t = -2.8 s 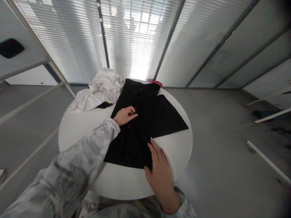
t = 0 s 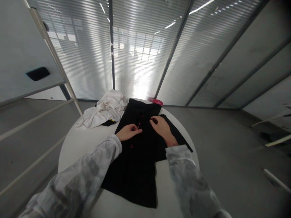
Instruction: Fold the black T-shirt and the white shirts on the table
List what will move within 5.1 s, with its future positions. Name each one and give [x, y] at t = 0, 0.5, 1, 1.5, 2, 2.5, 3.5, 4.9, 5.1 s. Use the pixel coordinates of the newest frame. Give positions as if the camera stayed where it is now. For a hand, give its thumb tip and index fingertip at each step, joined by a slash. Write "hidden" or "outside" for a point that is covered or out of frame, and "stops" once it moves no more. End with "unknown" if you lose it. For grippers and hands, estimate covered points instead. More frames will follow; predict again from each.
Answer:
black T-shirt with pink print: [136, 144] [137, 139] [139, 137] [140, 138] [139, 139] [141, 139] [140, 140] stops
left hand: [158, 130]/[153, 132] [157, 101]/[151, 104] [156, 96]/[154, 98] [158, 104]/[155, 99] [161, 115]/[160, 110] [158, 118]/[156, 114] [155, 110]/[154, 109] [142, 103]/[141, 95] [143, 103]/[143, 103]
right hand: [167, 120]/[166, 119] [162, 125]/[165, 118] [162, 124]/[165, 118] [162, 125]/[164, 118] [164, 122]/[164, 118] [168, 106]/[170, 106] [160, 112]/[159, 108] [164, 101]/[160, 105] [165, 100]/[161, 103]

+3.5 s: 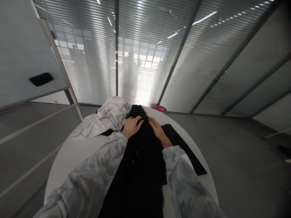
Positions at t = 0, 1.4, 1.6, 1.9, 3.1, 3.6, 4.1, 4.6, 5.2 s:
black T-shirt with pink print: [141, 154] [139, 154] [139, 154] [139, 154] [141, 153] [137, 155] [136, 162] [133, 187] [134, 180]
left hand: [159, 120]/[157, 119] [144, 112]/[143, 102] [145, 112]/[145, 111] [143, 108]/[141, 110] [150, 110]/[147, 102] [143, 136]/[141, 129] [129, 167]/[126, 161] outside/[115, 205] [164, 164]/[162, 143]
right hand: [164, 122]/[163, 118] [169, 111]/[164, 115] [171, 109]/[166, 113] [170, 108]/[170, 105] [177, 107]/[181, 104] [168, 164]/[167, 161] outside outside [179, 163]/[182, 147]

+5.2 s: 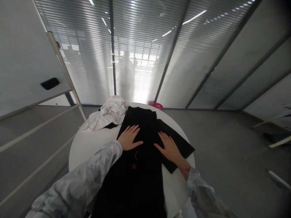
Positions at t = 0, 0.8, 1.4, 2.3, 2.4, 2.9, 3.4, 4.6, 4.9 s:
left hand: [159, 142]/[157, 129] [155, 122]/[155, 117] [150, 113]/[148, 108] [149, 107]/[146, 104] [147, 111]/[143, 108] [149, 121]/[150, 122] [147, 124]/[146, 124] [149, 126]/[152, 120] [151, 131]/[152, 122]
right hand: [171, 143]/[173, 132] [161, 121]/[164, 115] [162, 122]/[167, 118] [163, 122]/[166, 118] [163, 122]/[167, 118] [164, 122]/[166, 119] [164, 123]/[168, 119] [159, 128]/[159, 119] [158, 147]/[156, 134]

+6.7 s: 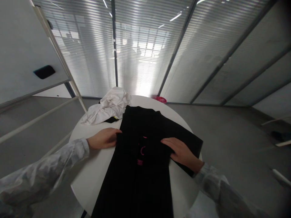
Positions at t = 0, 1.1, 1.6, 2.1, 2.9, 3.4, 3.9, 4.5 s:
black T-shirt with pink print: [142, 151] [141, 134] [139, 128] [140, 123] [140, 122] [140, 122] [139, 124] [142, 137]
left hand: [133, 140]/[138, 133] [144, 120]/[144, 122] [141, 121]/[147, 118] unknown
right hand: [186, 148]/[177, 141] [179, 125]/[174, 122] [179, 129]/[169, 124] [173, 115]/[175, 113] [173, 118]/[177, 116] [181, 128]/[184, 124] [184, 137]/[188, 130] [178, 133]/[181, 128]

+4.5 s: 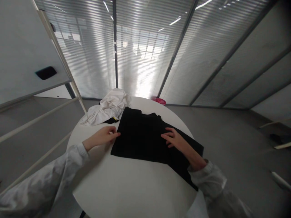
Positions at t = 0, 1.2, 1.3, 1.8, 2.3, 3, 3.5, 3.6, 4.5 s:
left hand: [138, 134]/[131, 136] [143, 116]/[140, 109] [142, 115]/[140, 109] [142, 113]/[138, 106] [151, 121]/[148, 114] [144, 122]/[139, 118] [140, 121]/[136, 123] [140, 121]/[137, 121] [144, 140]/[144, 126]
right hand: [176, 133]/[179, 129] [175, 118]/[179, 115] [175, 118]/[178, 116] [177, 119]/[178, 116] [160, 126]/[164, 118] [170, 124]/[176, 119] [175, 128]/[177, 123] [175, 127]/[177, 123] [167, 148]/[172, 133]

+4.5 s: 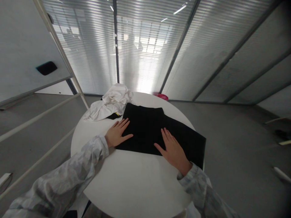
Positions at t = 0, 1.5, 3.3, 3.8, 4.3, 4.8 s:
black T-shirt with pink print: [143, 129] [150, 123] [174, 135] [181, 132] [176, 135] [174, 135]
left hand: [148, 135]/[147, 121] [152, 99]/[148, 99] [169, 118]/[165, 118] [171, 125]/[169, 126] [175, 122]/[171, 127] [176, 119]/[172, 113]
right hand: [171, 144]/[176, 129] [185, 109]/[187, 105] [219, 135]/[221, 135] [227, 113]/[233, 109] unknown

